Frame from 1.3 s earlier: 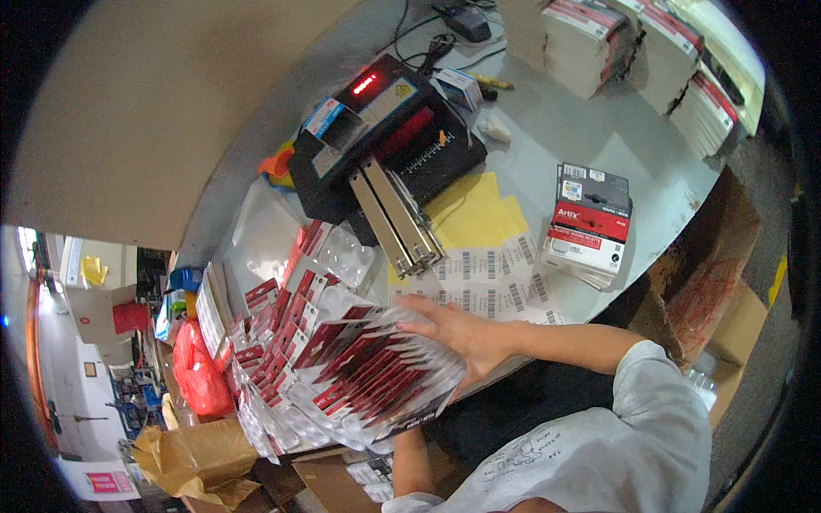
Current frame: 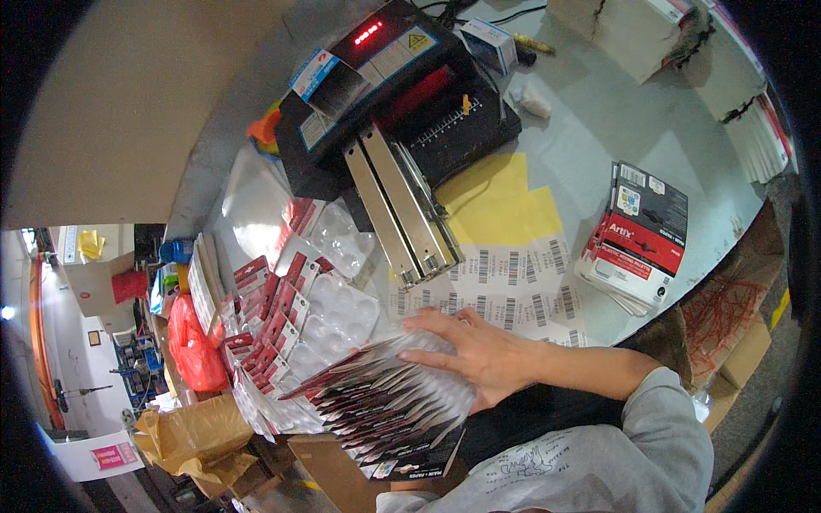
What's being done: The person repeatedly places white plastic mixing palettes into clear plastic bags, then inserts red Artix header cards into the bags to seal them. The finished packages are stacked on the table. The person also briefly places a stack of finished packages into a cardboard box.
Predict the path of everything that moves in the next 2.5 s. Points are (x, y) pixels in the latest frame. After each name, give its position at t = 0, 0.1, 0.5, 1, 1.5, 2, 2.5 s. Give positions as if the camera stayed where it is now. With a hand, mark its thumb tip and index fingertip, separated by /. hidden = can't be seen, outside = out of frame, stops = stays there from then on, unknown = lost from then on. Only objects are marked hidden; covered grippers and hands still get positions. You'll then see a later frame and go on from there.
stack of packaged palettes with red header cards: (389, 405) (388, 406) (388, 407) (385, 405) (382, 394) (382, 390) (392, 412)
right hand: (466, 414)/(404, 351) (464, 416)/(404, 348) (465, 414)/(401, 350) (466, 413)/(402, 349) (459, 411)/(406, 339) (452, 421)/(400, 337) (455, 434)/(414, 362)

